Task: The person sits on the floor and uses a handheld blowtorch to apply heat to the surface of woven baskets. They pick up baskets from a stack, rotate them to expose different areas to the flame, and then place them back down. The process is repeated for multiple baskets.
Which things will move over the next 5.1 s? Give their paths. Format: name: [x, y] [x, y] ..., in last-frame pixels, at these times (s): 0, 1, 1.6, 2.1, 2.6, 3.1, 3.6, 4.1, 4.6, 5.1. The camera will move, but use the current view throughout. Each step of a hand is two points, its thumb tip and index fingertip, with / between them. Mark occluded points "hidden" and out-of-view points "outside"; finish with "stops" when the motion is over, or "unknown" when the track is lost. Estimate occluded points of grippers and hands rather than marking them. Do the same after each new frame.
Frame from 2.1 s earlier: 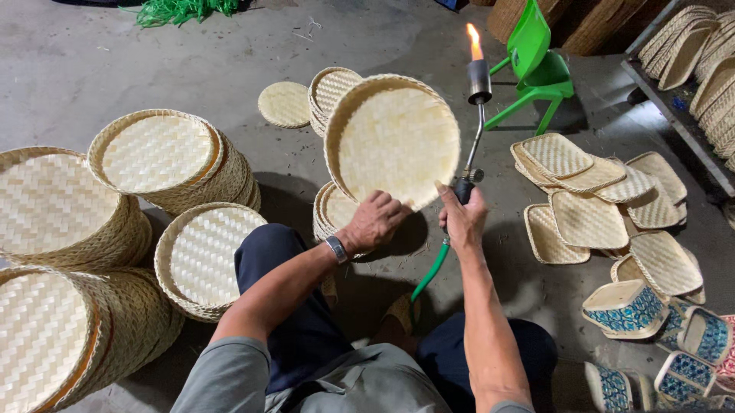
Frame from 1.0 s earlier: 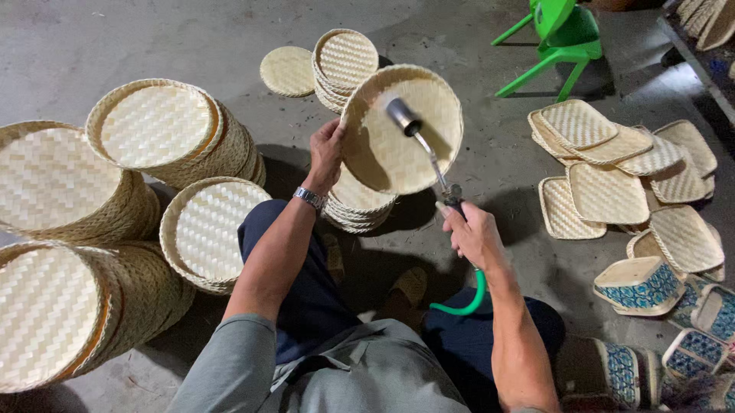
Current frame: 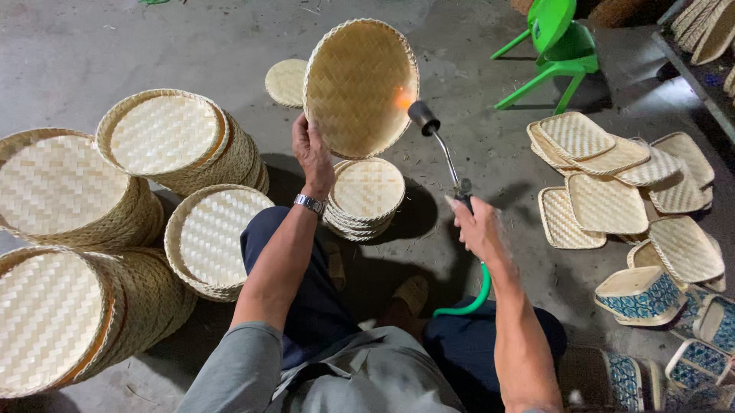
gas blowtorch with green hose: [449, 162] [454, 170] [465, 164] [470, 156] [443, 150] [449, 155] [465, 187] [476, 153] [461, 163] [461, 168]
large round woven basket tray: [362, 88] [357, 84] [364, 98] [374, 114] [395, 130] [391, 123] [380, 113] [328, 84] [210, 221] [221, 227]
left hand: [312, 121]/[312, 111] [308, 119]/[308, 108] [312, 118]/[314, 108] [320, 121]/[324, 111] [338, 129]/[342, 124] [335, 127]/[340, 121] [325, 124]/[328, 117] [265, 118]/[267, 110] [165, 262]/[162, 259] [182, 264]/[155, 261]
right hand: [451, 201]/[456, 217] [457, 211]/[462, 226] [470, 203]/[477, 223] [473, 193]/[478, 214] [447, 188]/[450, 205] [448, 197]/[450, 208] [468, 222]/[470, 239] [478, 199]/[474, 215] [461, 198]/[462, 216] [459, 205]/[461, 222]

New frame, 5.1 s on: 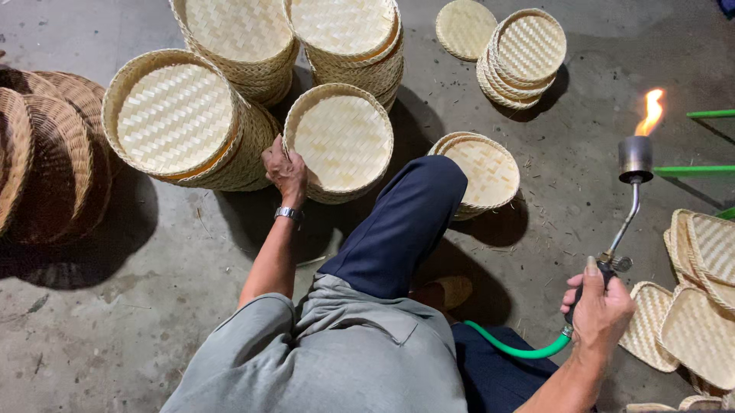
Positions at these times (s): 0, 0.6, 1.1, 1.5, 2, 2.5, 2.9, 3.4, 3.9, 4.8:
gas blowtorch with green hose: [622, 229] [626, 236] [615, 236] [611, 236] [604, 243] [627, 256] [626, 249] [617, 260] [611, 263] [553, 244]
large round woven basket tray: [338, 139] [355, 137] [335, 137] [342, 138] [328, 135] stops
small round woven basket tray: [479, 172] [479, 172] [479, 172] [479, 172] [479, 172] [479, 172] [478, 165] [503, 203] [508, 222] [565, 93]
stack of small round woven trays: [474, 180] [474, 180] [474, 180] [474, 180] [474, 180] [474, 180] [477, 167] [502, 198] [500, 222] [489, 215]
left hand: [293, 152]/[275, 136] [301, 142]/[292, 133] [284, 137]/[279, 131] [298, 139]/[282, 119] [498, 159]/[498, 135] [441, 165]/[409, 171] [439, 173]/[407, 164] [460, 212]/[451, 193] [465, 225]/[450, 216] [495, 93]/[495, 85]
right hand: [591, 264]/[578, 280] [590, 270]/[578, 283] [582, 270]/[572, 282] [579, 271]/[568, 284] [571, 272]/[559, 286] [594, 282]/[579, 296] [597, 276]/[581, 287] [589, 285]/[574, 295] [580, 290]/[567, 301] [532, 285]/[525, 301]

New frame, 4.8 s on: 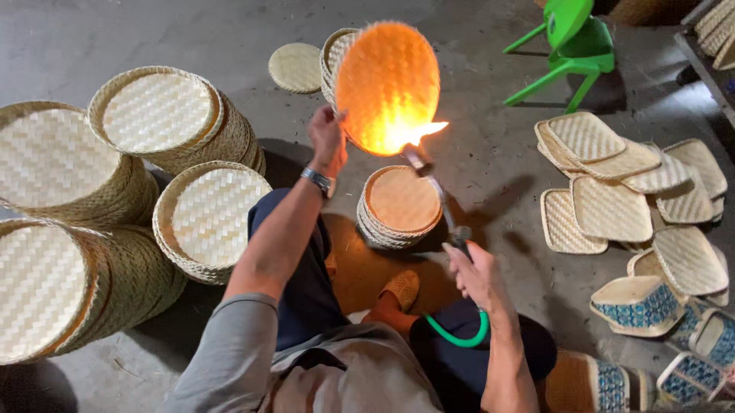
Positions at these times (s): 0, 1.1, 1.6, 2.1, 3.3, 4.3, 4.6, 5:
gas blowtorch with green hose: [446, 206] [478, 180] [498, 174] [431, 171] [445, 152] [457, 147] [461, 141] [455, 130]
small round woven basket tray: [387, 88] [349, 66] [337, 67] [336, 65] [352, 73] [365, 96] [367, 101] [370, 105]
left hand: [345, 109]/[341, 103] [306, 97]/[307, 96] [304, 104]/[302, 103] [301, 101]/[302, 101] [311, 97]/[311, 95] [324, 100]/[322, 96] [326, 102]/[324, 96] [332, 104]/[328, 97]
right hand: [448, 248]/[452, 263] [473, 222]/[477, 233] [485, 212]/[487, 226] [435, 211]/[444, 226] [443, 190]/[454, 206] [458, 178]/[466, 196] [460, 176]/[466, 194] [457, 168]/[464, 185]

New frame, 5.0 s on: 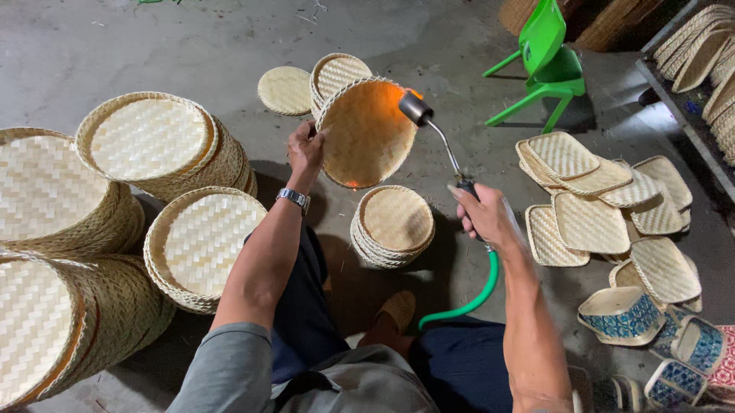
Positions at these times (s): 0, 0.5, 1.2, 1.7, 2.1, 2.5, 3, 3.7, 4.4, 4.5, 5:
gas blowtorch with green hose: [450, 155] [444, 150] [451, 165] [443, 158] [436, 173] [502, 163] [507, 170] [502, 174] [418, 216] [425, 212] [432, 202]
small round woven basket tray: [366, 132] [371, 140] [385, 133] [363, 135] [384, 134] [410, 131] [427, 202] [396, 195] [362, 109] [358, 108] [360, 100]
left hand: [326, 130]/[321, 124] [334, 137]/[332, 128] [339, 135]/[339, 134] [327, 131]/[327, 121] [338, 139]/[336, 134] [364, 159]/[364, 145] [377, 159]/[360, 142] [362, 162]/[368, 162] [311, 126]/[313, 119] stops
right hand: [454, 191]/[461, 208] [446, 183]/[452, 199] [445, 206]/[447, 219] [454, 201]/[465, 216] [439, 221]/[445, 231] [471, 192]/[475, 202] [480, 213]/[488, 218] [491, 211]/[489, 222] [436, 254]/[440, 257] [439, 252]/[445, 254] [448, 241]/[454, 252]

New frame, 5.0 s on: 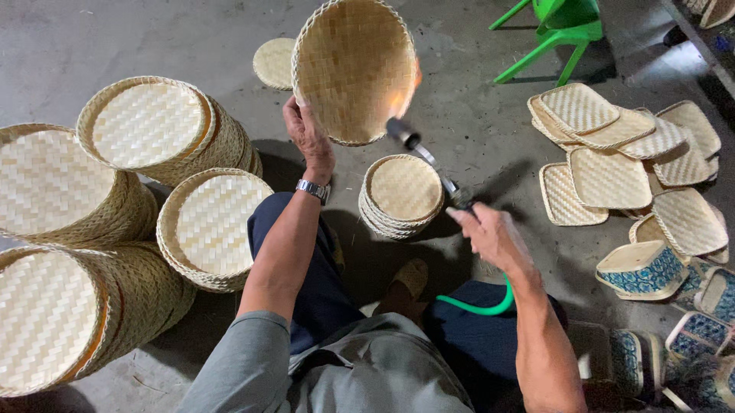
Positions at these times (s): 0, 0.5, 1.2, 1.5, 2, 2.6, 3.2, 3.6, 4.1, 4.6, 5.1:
gas blowtorch with green hose: [438, 172] [461, 156] [465, 152] [472, 155] [450, 178] [478, 117] [475, 114] [434, 133] [446, 168] [437, 177] [461, 165]
small round woven basket tray: [355, 70] [353, 70] [361, 76] [363, 81] [359, 78] [366, 95] [378, 112] [385, 116] [374, 105] [377, 111] [379, 126]
left hand: [301, 100]/[304, 94] [300, 101]/[302, 95] [307, 101]/[309, 96] [309, 102]/[310, 96] [305, 104]/[308, 97] [314, 105]/[316, 100] [331, 109]/[332, 105] [334, 109]/[338, 107] [326, 105]/[329, 106] [330, 114]/[319, 84] [341, 124]/[339, 97]
right hand: [455, 212]/[463, 222] [473, 193]/[480, 211] [475, 192]/[484, 214] [480, 193]/[489, 216] [468, 208]/[481, 231] [490, 156]/[498, 182] [484, 150]/[492, 177] [454, 169]/[467, 195] [462, 200]/[479, 221] [455, 203]/[472, 222] [474, 201]/[481, 219]

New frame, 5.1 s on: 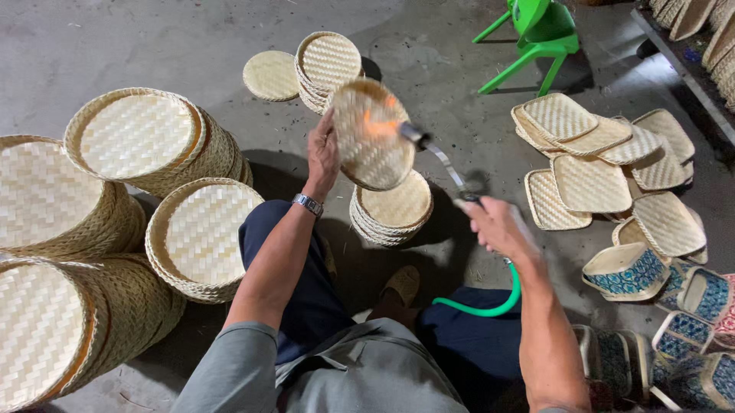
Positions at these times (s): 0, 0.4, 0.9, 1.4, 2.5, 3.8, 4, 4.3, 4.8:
gas blowtorch with green hose: [450, 170] [491, 187] [445, 201] [433, 180] [412, 178] [436, 185] [424, 199] [421, 199] [452, 182]
small round woven basket tray: [371, 134] [357, 149] [353, 145] [379, 146] [374, 126] [334, 80] [336, 78] [337, 79] [355, 95]
left hand: [334, 133]/[331, 107] [361, 168]/[359, 149] [355, 147]/[350, 136] [336, 135]/[342, 138] [331, 132]/[335, 131] [282, 121]/[288, 110] [280, 118]/[287, 108] [280, 117]/[288, 106] [289, 107]/[295, 102]
right hand: [463, 204]/[471, 222] [495, 223]/[496, 241] [458, 237]/[462, 255] [442, 221]/[442, 235] [428, 214]/[437, 234] [443, 227]/[448, 246] [441, 234]/[450, 256] [442, 235]/[450, 254] [471, 222]/[477, 244]

